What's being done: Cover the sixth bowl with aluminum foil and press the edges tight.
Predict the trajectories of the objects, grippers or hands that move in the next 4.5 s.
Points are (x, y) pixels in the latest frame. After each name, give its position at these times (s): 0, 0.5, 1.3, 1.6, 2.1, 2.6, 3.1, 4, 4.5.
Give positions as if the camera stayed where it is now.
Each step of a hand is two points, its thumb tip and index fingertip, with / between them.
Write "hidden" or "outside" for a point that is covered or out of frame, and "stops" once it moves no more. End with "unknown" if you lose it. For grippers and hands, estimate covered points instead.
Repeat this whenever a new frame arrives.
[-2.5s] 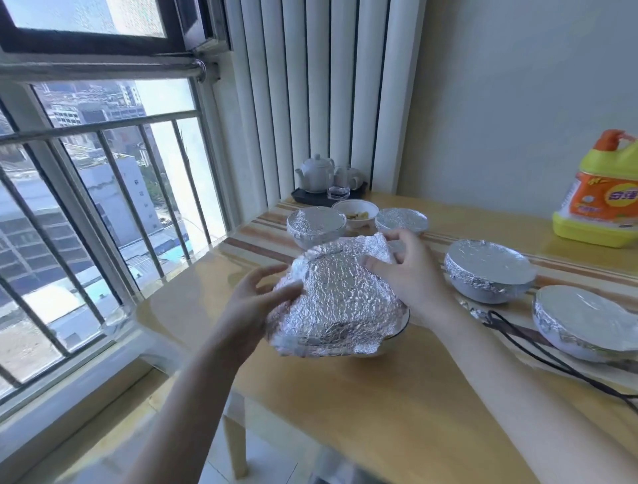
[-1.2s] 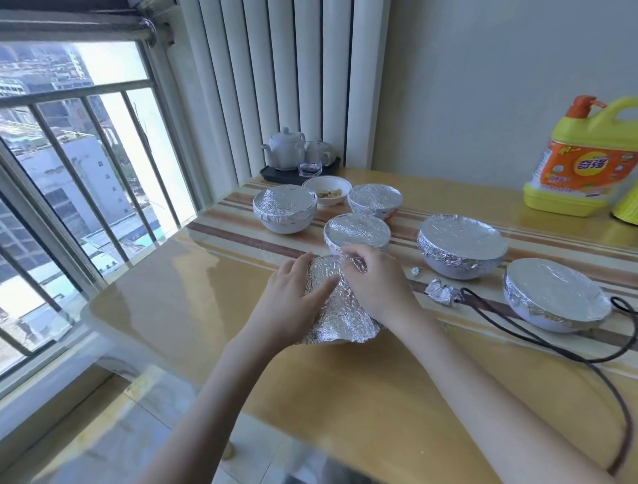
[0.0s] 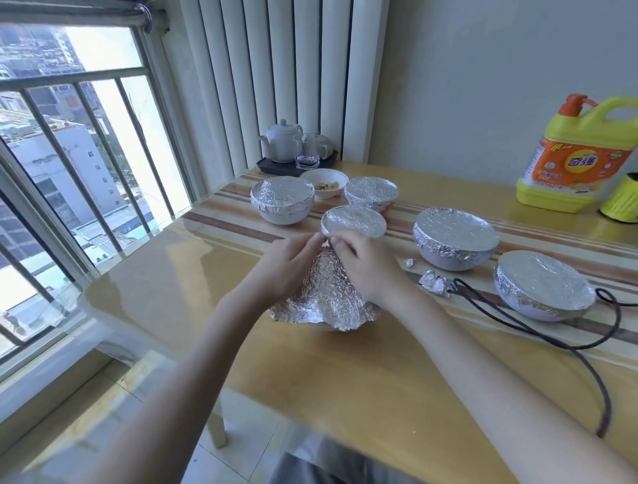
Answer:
crinkled aluminum foil sheet: (326, 287) (324, 289) (328, 285) (334, 285) (329, 288) (339, 295) (329, 299) (329, 303) (336, 309)
white ceramic bowl: (325, 327) (323, 324) (327, 323) (332, 324) (333, 324) (340, 325) (330, 329) (331, 333) (336, 340)
left hand: (319, 232)/(333, 238) (316, 236)/(329, 249) (308, 243)/(312, 265) (303, 245)/(319, 268) (316, 239)/(338, 252) (295, 249)/(326, 261) (303, 244)/(338, 257) (308, 232)/(325, 233) (287, 248)/(283, 244)
right hand: (333, 234)/(324, 236) (334, 244)/(326, 246) (353, 231)/(360, 265) (379, 229)/(344, 254) (371, 252)/(365, 280) (373, 230)/(345, 266) (369, 257)/(359, 263) (369, 260)/(361, 261) (364, 244)/(341, 261)

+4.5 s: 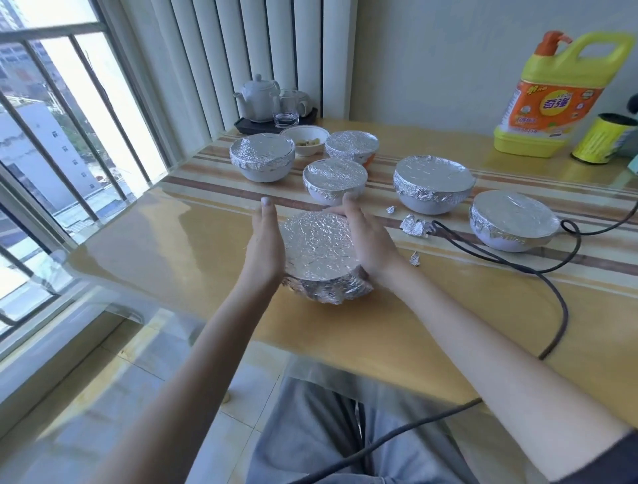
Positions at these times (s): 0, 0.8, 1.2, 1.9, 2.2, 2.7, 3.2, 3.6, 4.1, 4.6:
crinkled aluminum foil sheet: (321, 253) (323, 252) (308, 252) (330, 250) (329, 250) (346, 246) (384, 238) (383, 241) (388, 240) (400, 245)
white ceramic bowl: (323, 281) (324, 280) (310, 280) (335, 279) (329, 282) (348, 278) (382, 269) (380, 271) (382, 271) (396, 271)
left hand: (268, 191)/(266, 196) (269, 193)/(296, 216) (271, 188)/(303, 202) (263, 229)/(272, 226) (242, 209)/(264, 202) (285, 208)/(299, 206) (319, 186)/(320, 174) (377, 169)/(380, 165) (380, 177)/(361, 159) (393, 287)/(429, 192)
right hand: (343, 185)/(324, 209) (343, 185)/(329, 218) (342, 223)/(356, 203) (369, 188)/(337, 196) (432, 201)/(387, 201) (406, 188)/(357, 211) (476, 191)/(432, 194) (442, 205)/(413, 204) (473, 211)/(447, 205) (411, 275)/(430, 230)

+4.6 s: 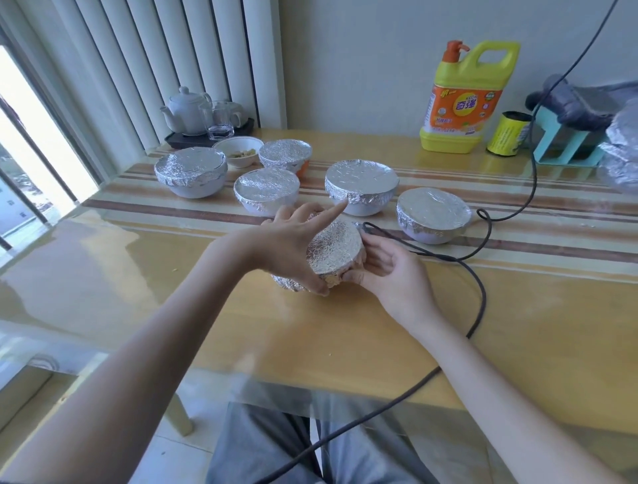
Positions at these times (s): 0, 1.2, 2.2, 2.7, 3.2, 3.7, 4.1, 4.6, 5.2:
crinkled aluminum foil sheet: (329, 250) (316, 248) (332, 255) (331, 256) (336, 253) (332, 253) (331, 252) (329, 247) (329, 247)
left hand: (326, 292)/(350, 196) (281, 183)/(294, 189) (328, 307)/(369, 227) (331, 301)/(370, 232) (337, 295)/(372, 232) (337, 299)/(369, 223) (329, 300)/(359, 206) (345, 297)/(345, 204) (341, 293)/(341, 209)
right hand: (342, 278)/(355, 232) (344, 184)/(310, 211) (352, 266)/(356, 256) (352, 259)/(368, 254) (349, 268)/(366, 241) (359, 224)/(361, 218) (378, 193)/(346, 199) (350, 232)/(332, 214) (343, 216)/(339, 220)

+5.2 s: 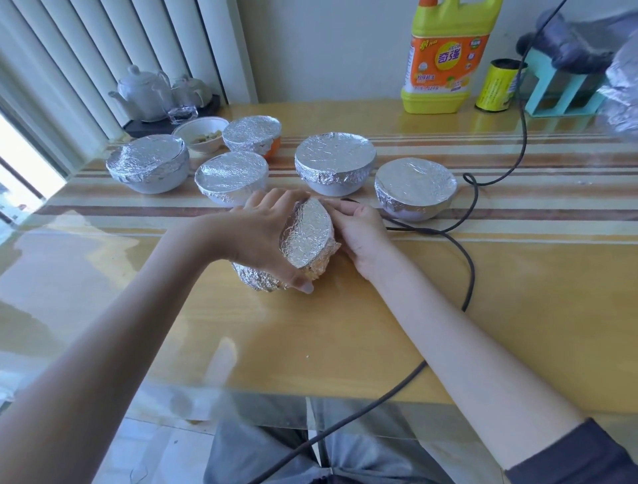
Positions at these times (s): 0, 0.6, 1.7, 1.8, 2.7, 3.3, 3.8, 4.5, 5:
crinkled aluminum foil sheet: (302, 237) (298, 239) (278, 232) (274, 234) (292, 243) (292, 241) (295, 241) (293, 241) (260, 258)
white ceramic bowl: (307, 266) (291, 266) (281, 269) (278, 269) (297, 269) (299, 268) (300, 267) (298, 266) (264, 275)
left hand: (311, 292)/(311, 194) (312, 289)/(313, 194) (212, 186)/(261, 209) (198, 191)/(250, 216) (292, 303)/(329, 213) (290, 305)/(327, 215) (291, 300)/(334, 215) (300, 297)/(327, 206) (322, 227)/(298, 195)
right hand: (315, 201)/(310, 206) (318, 174)/(300, 185) (339, 185)/(308, 199) (332, 174)/(300, 189) (308, 260)/(317, 262) (317, 255)/(338, 238) (303, 274)/(333, 233) (331, 209)/(301, 206) (331, 258)/(319, 231)

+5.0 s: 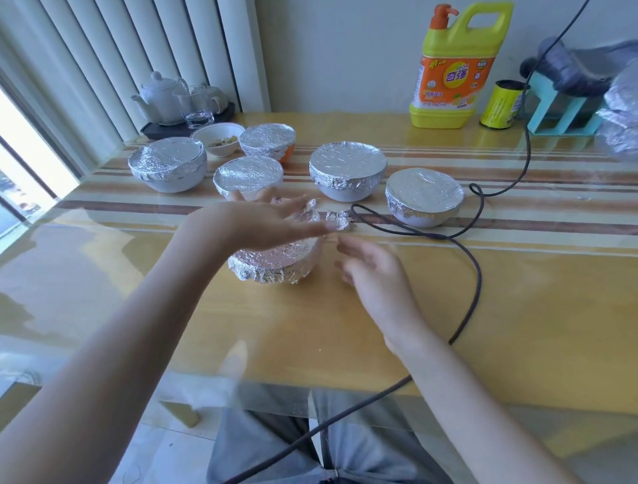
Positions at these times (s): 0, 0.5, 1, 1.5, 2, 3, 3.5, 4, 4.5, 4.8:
crinkled aluminum foil sheet: (276, 254) (290, 241) (291, 242) (292, 240) (293, 241) (289, 237) (275, 234) (272, 235) stops
white ceramic bowl: (279, 271) (291, 266) (293, 268) (298, 267) (300, 267) (295, 263) (277, 269) stops
left hand: (340, 226)/(313, 197) (288, 289)/(328, 211) (290, 288)/(328, 214) (291, 293)/(330, 216) (294, 288)/(330, 215) (305, 287)/(315, 186) (244, 178)/(272, 197) (224, 183)/(264, 191) stops
right hand: (344, 257)/(333, 232) (292, 275)/(313, 249) (316, 265)/(324, 264) (314, 258)/(339, 243) (342, 254)/(344, 228) (346, 202)/(321, 195) (330, 189)/(291, 192) (327, 194)/(297, 192) (311, 205)/(307, 196) (313, 220)/(297, 211)

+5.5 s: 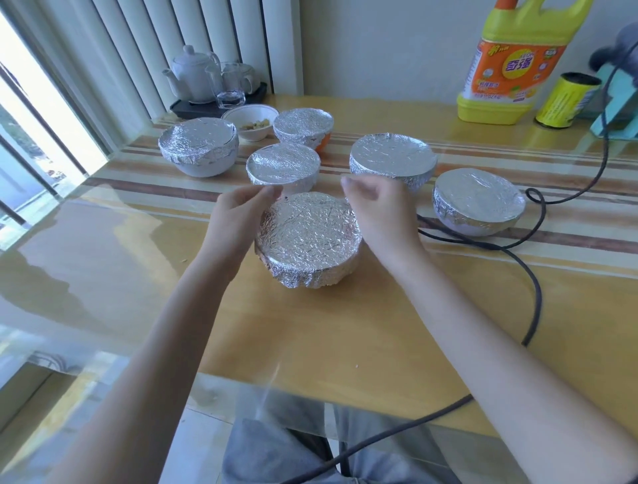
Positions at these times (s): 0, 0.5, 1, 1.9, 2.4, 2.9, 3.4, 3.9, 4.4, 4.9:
crinkled aluminum foil sheet: (308, 236) (312, 236) (303, 238) (308, 246) (330, 247) (331, 244) (332, 242) (290, 250) (302, 246) (304, 246)
white ceramic bowl: (311, 273) (315, 273) (306, 276) (312, 284) (310, 279) (310, 277) (310, 276) (296, 281) (300, 281) (304, 282)
left hand: (280, 187)/(288, 194) (284, 186)/(288, 206) (238, 212)/(254, 225) (307, 276)/(309, 215) (340, 297)/(373, 221) (341, 298)/(372, 222) (345, 296)/(370, 224) (341, 254)/(343, 171) (291, 305)/(356, 215) (293, 308)/(357, 217)
right hand: (344, 176)/(338, 183) (308, 178)/(304, 193) (334, 195)/(315, 208) (359, 261)/(367, 223) (342, 270)/(358, 254) (352, 254)/(365, 252) (351, 249)/(374, 248) (297, 300)/(346, 268) (311, 276)/(331, 260) (324, 271)/(323, 257)

